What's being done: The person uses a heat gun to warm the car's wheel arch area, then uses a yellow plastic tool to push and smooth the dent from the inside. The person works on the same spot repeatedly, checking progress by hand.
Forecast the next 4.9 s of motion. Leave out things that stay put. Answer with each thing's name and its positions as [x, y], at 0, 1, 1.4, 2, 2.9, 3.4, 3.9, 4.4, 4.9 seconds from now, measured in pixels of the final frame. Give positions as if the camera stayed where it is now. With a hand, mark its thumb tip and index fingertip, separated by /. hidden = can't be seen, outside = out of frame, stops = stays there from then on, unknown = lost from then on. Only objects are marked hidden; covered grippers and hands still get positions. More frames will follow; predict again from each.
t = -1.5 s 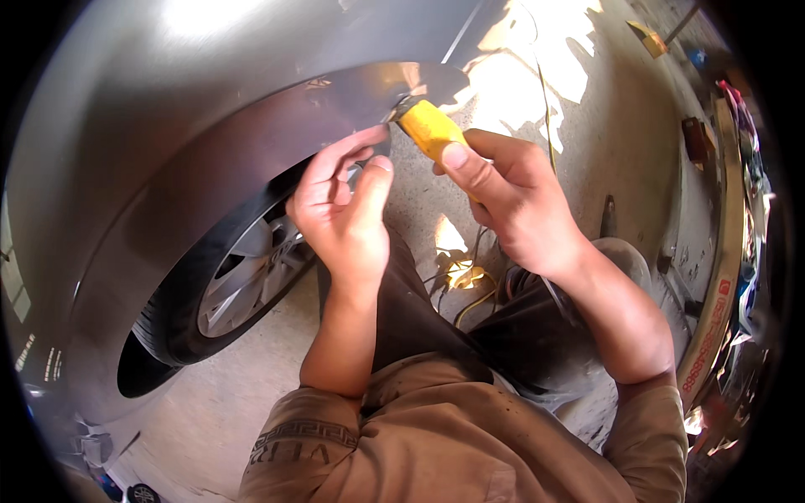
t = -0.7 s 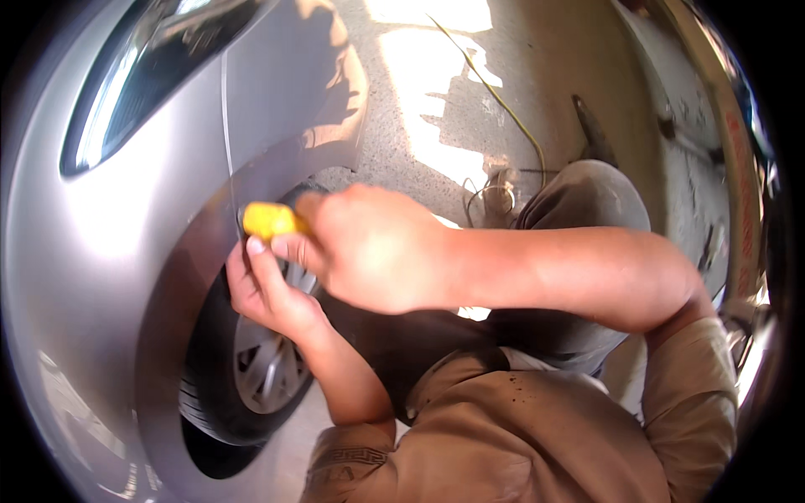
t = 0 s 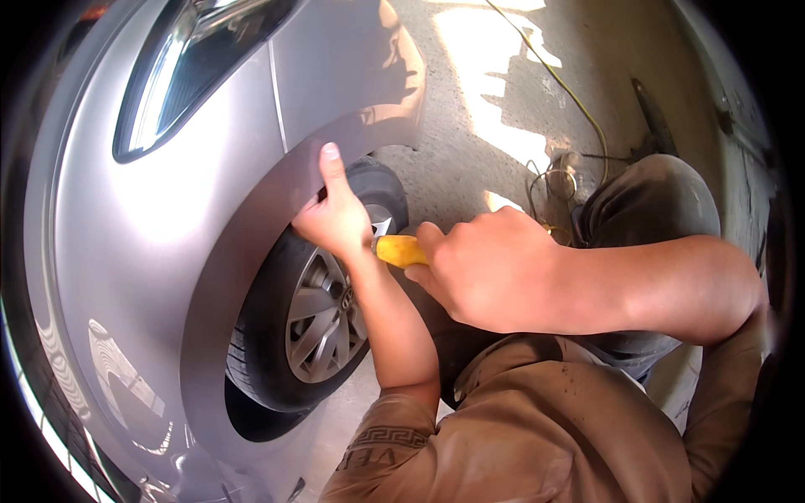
yellow-handled screwdriver: [405, 251] [422, 252] [428, 264] [438, 196] [434, 108] [435, 92] [424, 88] [410, 51] [413, 35]
left hand: [325, 143]/[321, 152] [409, 176]/[403, 179] [389, 150]/[369, 128] [374, 165]/[356, 130] [412, 138]/[415, 125] [383, 150]/[387, 129] [436, 154]/[432, 138] [424, 156]/[419, 135] [379, 161]/[370, 116]
right hand: [426, 276]/[455, 252] [438, 283]/[464, 251] [442, 303]/[461, 265] [437, 241]/[470, 218] [428, 117]/[462, 134] [429, 98]/[460, 123] [423, 93]/[457, 124] [417, 69]/[463, 91] [420, 47]/[457, 73]

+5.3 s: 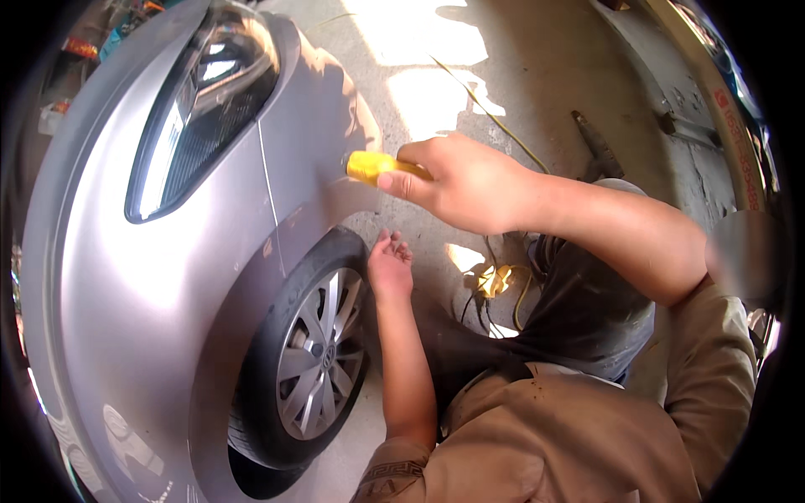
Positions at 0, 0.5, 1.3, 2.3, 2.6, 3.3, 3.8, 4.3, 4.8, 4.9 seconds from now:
yellow-handled screwdriver: [379, 169] [323, 239] [342, 223] [686, 136] [741, 193] [599, 190] [596, 174] [588, 181] [661, 140] [690, 126]
dark gray corded heat gun: [599, 150] [599, 150] [599, 150] [599, 150] [599, 150] [599, 150] [599, 143] [602, 145] [663, 105] [698, 80]
yellow extension socket with cord: [494, 280] [494, 280] [494, 280] [494, 280] [494, 280] [494, 280] [494, 279] [495, 274] [543, 238] [588, 199]
left hand: [380, 239]/[382, 229] [336, 262]/[314, 243] [337, 250]/[321, 241] [425, 273]/[400, 248] [483, 320]/[459, 281] [473, 310]/[444, 300] [494, 308]/[480, 317] [488, 303]/[479, 308] [538, 283]/[512, 289] [576, 257]/[540, 260]
right hand: [379, 183]/[413, 188] [328, 249]/[364, 253] [349, 236]/[386, 240] [687, 160]/[668, 174] [733, 207]/[731, 211] [603, 196]/[602, 184] [607, 180]/[595, 161] [599, 180]/[590, 174] [648, 157]/[649, 146] [677, 144]/[678, 130]

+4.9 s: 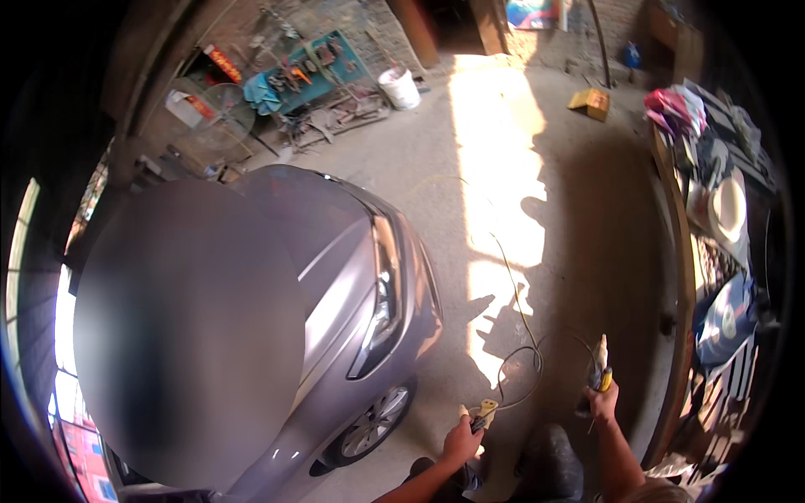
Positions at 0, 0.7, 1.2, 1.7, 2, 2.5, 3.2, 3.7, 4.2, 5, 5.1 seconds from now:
yellow-handled screwdriver: [605, 380] [709, 215] [632, 99] [488, 26] [422, 23] [381, 43] [296, 76] [262, 115] [219, 147] [200, 171] [195, 174]
dark gray corded heat gun: [597, 371] [674, 127] [562, 49] [447, 8] [384, 20] [345, 41] [281, 78] [250, 117] [212, 145] [187, 167] [183, 169]
yellow extension socket with cord: [484, 414] [524, 226] [434, 87] [356, 63] [326, 76] [316, 91] [250, 115] [223, 132] [196, 166] [174, 189] [173, 190]
left hand: [481, 428]/[468, 424] [507, 233]/[490, 250] [424, 83]/[417, 97] [355, 65]/[352, 75] [325, 73]/[323, 84] [309, 87]/[308, 95] [249, 113]/[249, 117] [222, 131]/[222, 136] [195, 162]/[197, 165] [171, 189]/[172, 191] [169, 190]/[170, 192]
right hand: [585, 390]/[592, 382] [679, 216]/[682, 199] [608, 103]/[612, 95] [480, 39]/[479, 35] [417, 37]/[415, 33] [377, 55]/[376, 52] [295, 84]/[294, 81] [262, 120]/[261, 119] [223, 149]/[220, 150] [200, 174]/[199, 174] [196, 177]/[195, 177]

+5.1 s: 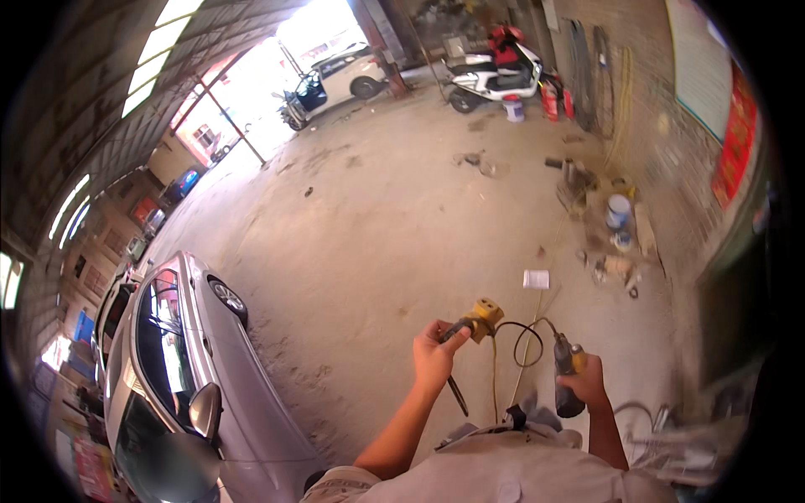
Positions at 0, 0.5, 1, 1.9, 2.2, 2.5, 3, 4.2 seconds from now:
yellow-handled screwdriver: [579, 361] [590, 242] [565, 190] [565, 119] [565, 102] [561, 97] [554, 89] [422, 95]
dark gray corded heat gun: [567, 379] [571, 256] [552, 199] [555, 122] [555, 105] [554, 99] [550, 92] [426, 99]
yellow extension socket with cord: [483, 318] [503, 219] [461, 193] [481, 108] [482, 68] [507, 164] [503, 189] [503, 189]
left hand: [465, 329]/[456, 337] [465, 189]/[460, 196] [452, 128]/[449, 131] [480, 65]/[477, 67] [487, 46]/[486, 48] [511, 92]/[505, 95] [488, 103]/[484, 109] [424, 97]/[421, 105]
right hand: [560, 382]/[565, 369] [574, 260]/[578, 242] [551, 199]/[556, 196] [553, 123]/[559, 120] [554, 105]/[560, 103] [553, 99]/[556, 100] [548, 93]/[550, 92] [424, 98]/[423, 101]

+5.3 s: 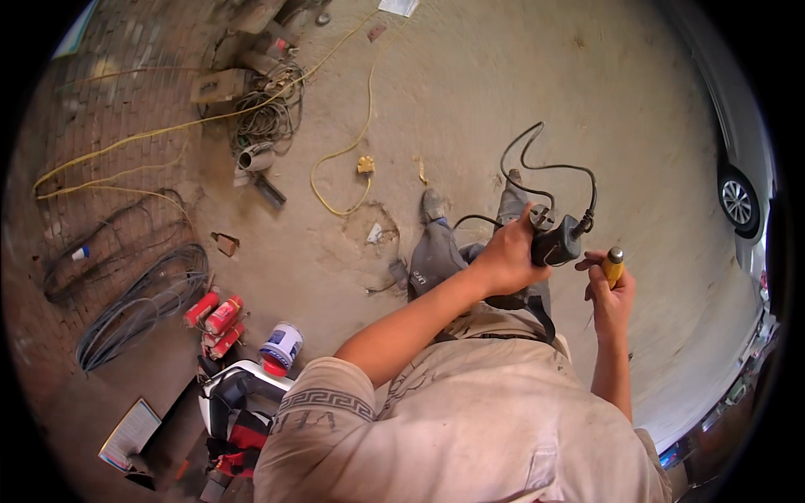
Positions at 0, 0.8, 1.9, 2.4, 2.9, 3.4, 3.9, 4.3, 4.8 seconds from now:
yellow-handled screwdriver: [611, 268] [677, 230] outside outside [256, 17] hidden hidden hidden hidden
dark gray corded heat gun: [543, 251] [659, 201] outside outside [217, 8] outside outside stops
left hand: [547, 265]/[542, 214] [619, 239]/[627, 196] outside outside [247, 16]/[249, 9] [263, 5]/outside [262, 6]/outside [271, 30]/[259, 28] outside
right hand: [592, 266]/[588, 255] [660, 221]/[661, 227] outside outside outside outside outside outside outside

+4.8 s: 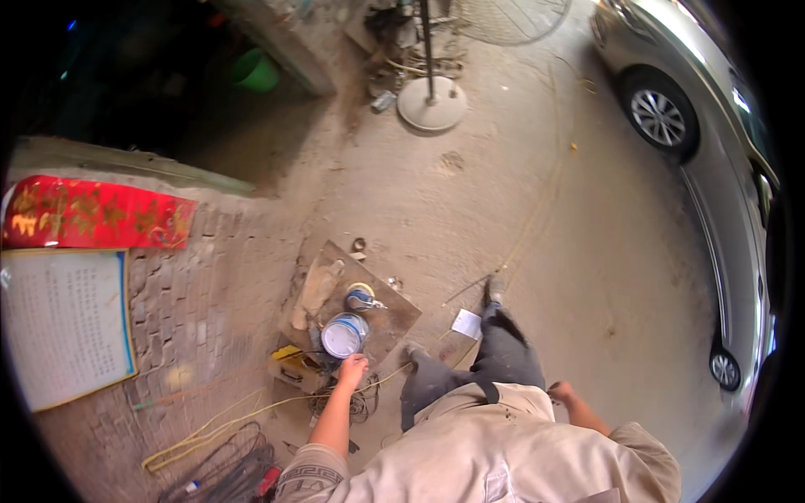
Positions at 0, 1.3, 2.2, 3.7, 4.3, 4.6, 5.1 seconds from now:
left hand: [365, 363]/[364, 358] [224, 151]/[215, 153] [180, 157]/[185, 161] [105, 235]/[107, 237] [105, 233]/[104, 232] [108, 232]/[109, 232] [102, 235]/[102, 236]
right hand: [547, 388]/[548, 388] [252, 121]/[253, 119] [215, 73]/[218, 73] [147, 149]/[149, 149] [135, 169]/[138, 169] [138, 190]/[142, 190] [114, 175]/[117, 170]

